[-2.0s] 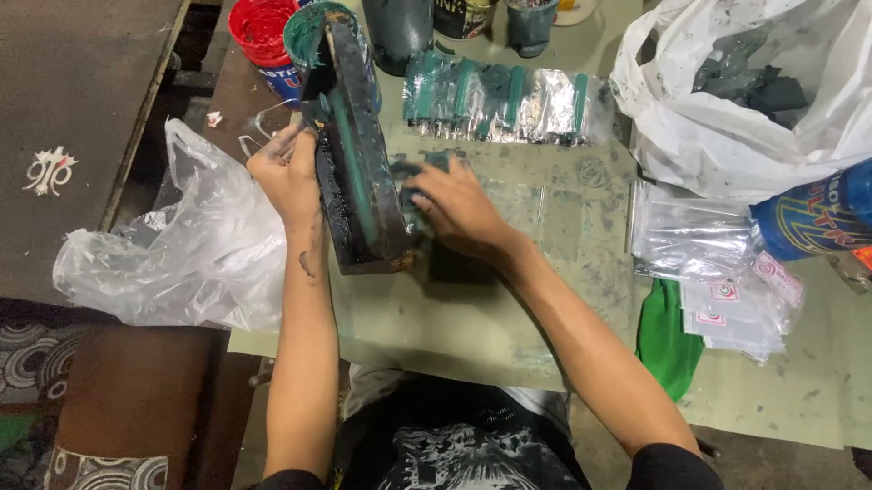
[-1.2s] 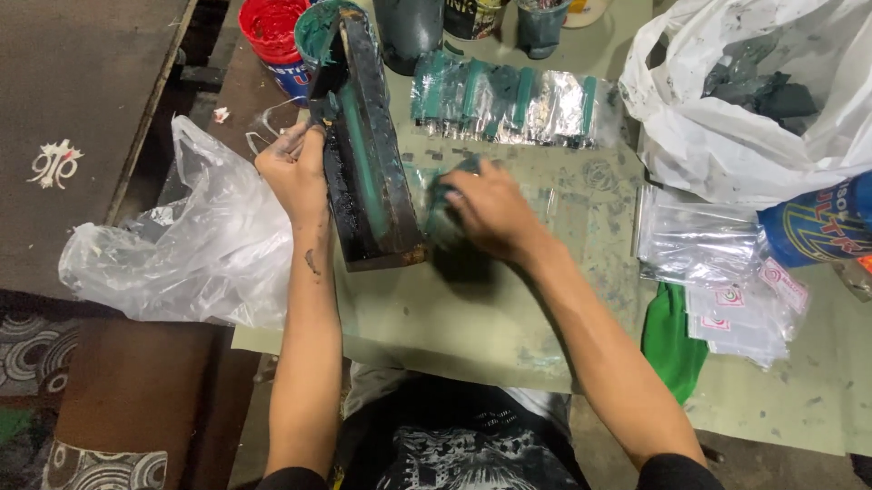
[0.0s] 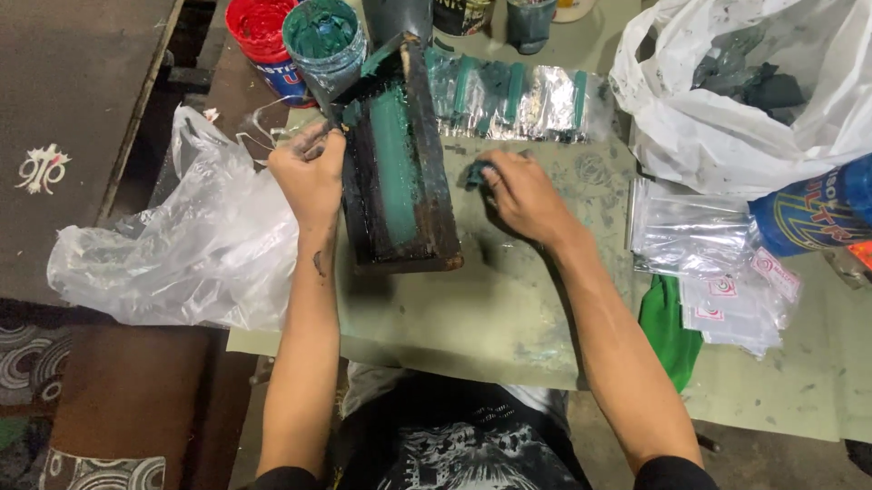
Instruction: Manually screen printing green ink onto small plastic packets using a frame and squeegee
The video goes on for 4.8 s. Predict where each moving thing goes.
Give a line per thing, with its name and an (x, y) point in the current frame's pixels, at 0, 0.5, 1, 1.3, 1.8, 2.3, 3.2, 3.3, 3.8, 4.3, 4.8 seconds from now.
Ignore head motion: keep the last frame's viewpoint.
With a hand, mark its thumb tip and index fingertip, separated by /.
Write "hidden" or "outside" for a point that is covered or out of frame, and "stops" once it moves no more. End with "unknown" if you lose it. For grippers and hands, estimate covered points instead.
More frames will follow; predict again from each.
wooden screen printing frame: (395, 163) (480, 207) (473, 210) stops
small ink-covered squeegee: (478, 173) (556, 125) (540, 132) (537, 131) (491, 152) (482, 179) (478, 173) (475, 195) (492, 167) (478, 187) (510, 207)
left hand: (334, 132)/(329, 124) (433, 160)/(424, 149) (437, 164)/(420, 148) (435, 168)/(416, 154) (435, 169)/(415, 159) (436, 168)/(414, 162) (438, 167)/(414, 164) (438, 167)/(415, 162) (434, 167)/(414, 173) (435, 165)/(415, 179) (433, 171)/(417, 163)
right hand: (481, 174)/(472, 170) (576, 122)/(551, 133) (552, 130)/(535, 142) (545, 134)/(529, 144) (485, 166)/(485, 164) (480, 194)/(482, 201) (475, 194)/(473, 194) (476, 211)/(472, 207) (484, 188)/(484, 192) (476, 208)/(472, 207) (500, 209)/(493, 213)

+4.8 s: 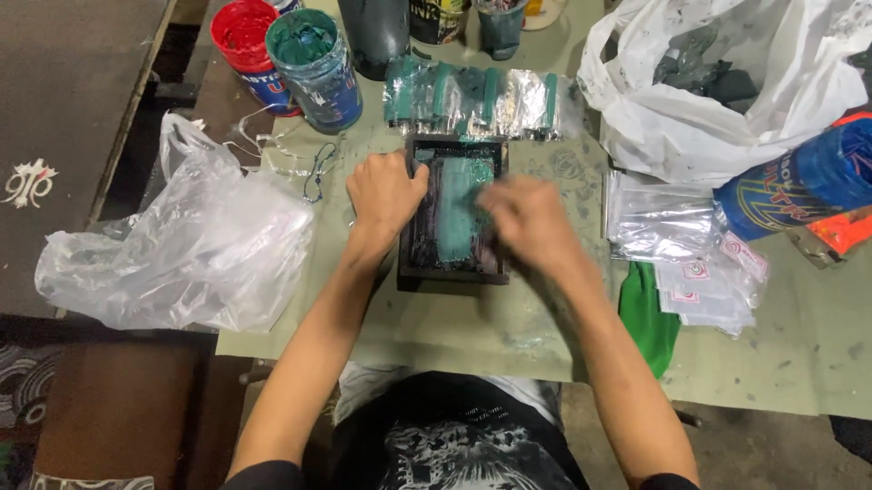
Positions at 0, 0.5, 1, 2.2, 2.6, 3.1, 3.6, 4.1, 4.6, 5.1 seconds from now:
wooden screen printing frame: (455, 208) (456, 210) (422, 177) (368, 146) (372, 143) (374, 145) (379, 147) (404, 160) (366, 143) (359, 145)
small ink-covered squeegee: (488, 199) (535, 133) (534, 127) (435, 170) (417, 156) (469, 168) (458, 172) (495, 156) (431, 180) (410, 170)
clear plastic packet strip: hidden hidden hidden (475, 203) (470, 206) (455, 203) (451, 207) (471, 197) (483, 191) (462, 204)
left hand: (414, 169)/(399, 163) (415, 171)/(400, 164) (371, 146)/(360, 141) (340, 125)/(339, 116) (339, 126)/(338, 118) (348, 125)/(346, 117) (344, 126)/(341, 121) (360, 129)/(353, 124) (325, 123)/(324, 121) (319, 124)/(324, 125)
right hand: (478, 200)/(472, 205) (535, 124)/(527, 126) (534, 124)/(525, 124) (421, 200)/(426, 196) (405, 190)/(389, 178) (474, 168)/(459, 169) (457, 183)/(452, 177) (498, 156)/(485, 158) (428, 199)/(426, 190) (410, 188)/(408, 182)

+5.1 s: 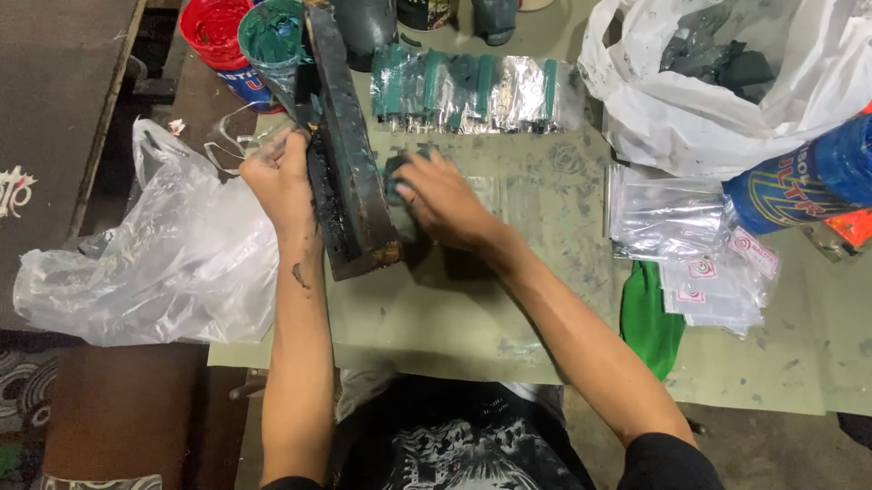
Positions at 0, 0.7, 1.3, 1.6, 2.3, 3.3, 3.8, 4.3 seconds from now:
wooden screen printing frame: (343, 150) (318, 145) (478, 193) (475, 179) (507, 209) (507, 213) stops
small ink-covered squeegee: (399, 173) (393, 170) (586, 106) (582, 156) (597, 147) (526, 158) (520, 178) (525, 168)
clear plastic packet strip: (456, 204) (434, 205) hidden hidden (383, 201) stops
left hand: (298, 129)/(305, 129) (289, 132)/(298, 153) (423, 140)/(413, 132) (415, 144)/(403, 134) (459, 164)/(446, 154) (471, 175)/(446, 177) stops
right hand: (400, 193)/(399, 185) (388, 186)/(389, 184) (599, 101)/(583, 100) (590, 144)/(576, 147) (622, 145)/(600, 156) (522, 167)/(523, 166) (516, 192)/(512, 198) (526, 174)/(524, 185)

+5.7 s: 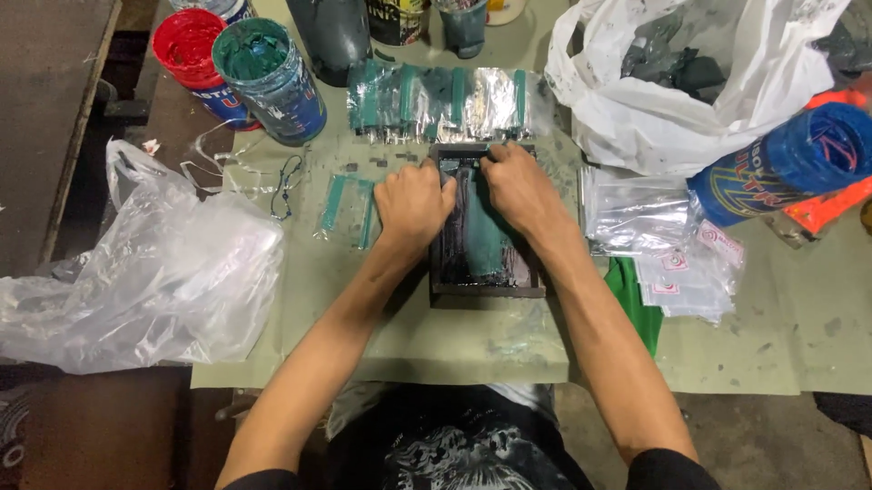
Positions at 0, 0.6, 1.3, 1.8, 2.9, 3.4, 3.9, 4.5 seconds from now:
wooden screen printing frame: (485, 222) (484, 222) (486, 221) (486, 222) (486, 220) (497, 213) (564, 196) (545, 228)
small ink-covered squeegee: (489, 162) (493, 238) (488, 164) (497, 250) (546, 181) (556, 171) (631, 147) (601, 155)
clear plastic packet strip: (364, 212) (364, 212) (364, 212) (364, 212) (364, 212) (409, 216) stops
left hand: (450, 181)/(427, 181) (447, 181)/(428, 182) (449, 184)/(428, 184) (449, 184)/(429, 186) (395, 142)/(392, 122) (405, 208)/(405, 144) (394, 202)/(399, 150) (388, 189)/(394, 153)
right hand: (487, 168)/(484, 174) (504, 247)/(492, 248) (492, 178)/(486, 179) (509, 261)/(495, 264) (521, 183)/(539, 195) (538, 172)/(557, 196) (614, 151)/(640, 170) (581, 168)/(583, 149)

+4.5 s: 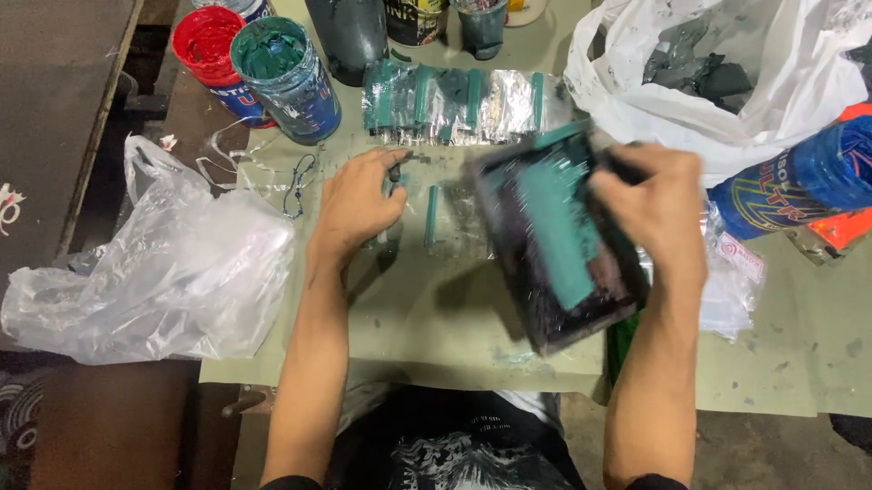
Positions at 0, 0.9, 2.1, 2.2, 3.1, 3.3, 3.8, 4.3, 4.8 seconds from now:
wooden screen printing frame: (559, 235) (477, 328) stops
small ink-covered squeegee: (620, 163) (490, 162) (545, 60) (549, 53) (538, 48) (542, 43) (530, 39) (530, 46) (545, 44)
clear plastic packet strip: (425, 218) (434, 215) (467, 108) (468, 105) (473, 101) (472, 103) (470, 97) (457, 99) (499, 89)
left hand: (401, 191)/(408, 154) (410, 202)/(407, 188) (410, 79)/(444, 31) (417, 70)/(446, 30) (410, 64)/(416, 69) (408, 70)/(414, 74) (400, 57)/(413, 46) (360, 108)/(365, 102) (447, 39)/(426, 67)
right hand: (599, 176)/(601, 157) (486, 203)/(474, 173) (550, 82)/(536, 44) (548, 75)/(540, 34) (545, 66)/(527, 48) (551, 69)/(529, 43) (534, 60)/(519, 52) (524, 91)/(511, 50) (537, 41)/(525, 33)

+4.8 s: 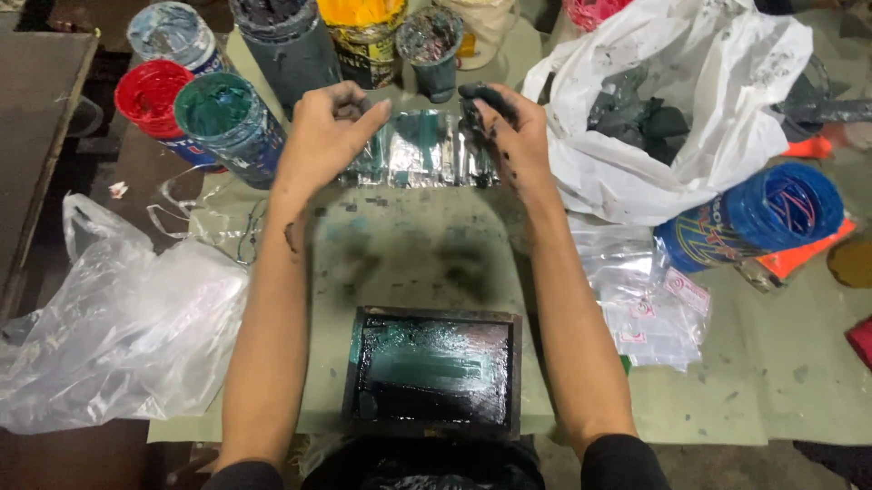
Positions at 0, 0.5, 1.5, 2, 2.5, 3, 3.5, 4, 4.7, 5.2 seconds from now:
small ink-covered squeegee: (484, 103) (540, 144) (669, 179) (671, 178) (686, 179) (705, 158) (624, 136) (588, 145) (629, 150) (542, 162)
clear plastic packet strip: hidden hidden (590, 261) (590, 257) (592, 257) (611, 231) (569, 171) (542, 159) (519, 151) (505, 191)
left hand: (387, 101)/(368, 126) (447, 141)/(442, 155) (578, 259)/(596, 222) (579, 240)/(602, 212) (591, 257)/(607, 216) (589, 223)/(597, 184) (536, 144)/(538, 120) (518, 124)/(506, 99) (463, 99)/(458, 88) (484, 117)/(476, 102)
right hand: (474, 102)/(465, 92) (541, 134)/(533, 129) (707, 161)/(704, 149) (707, 163)/(705, 150) (730, 163)/(712, 155) (750, 181)/(735, 146) (641, 143)/(635, 124) (585, 143)/(577, 124) (634, 146)/(629, 125) (512, 207)/(544, 136)

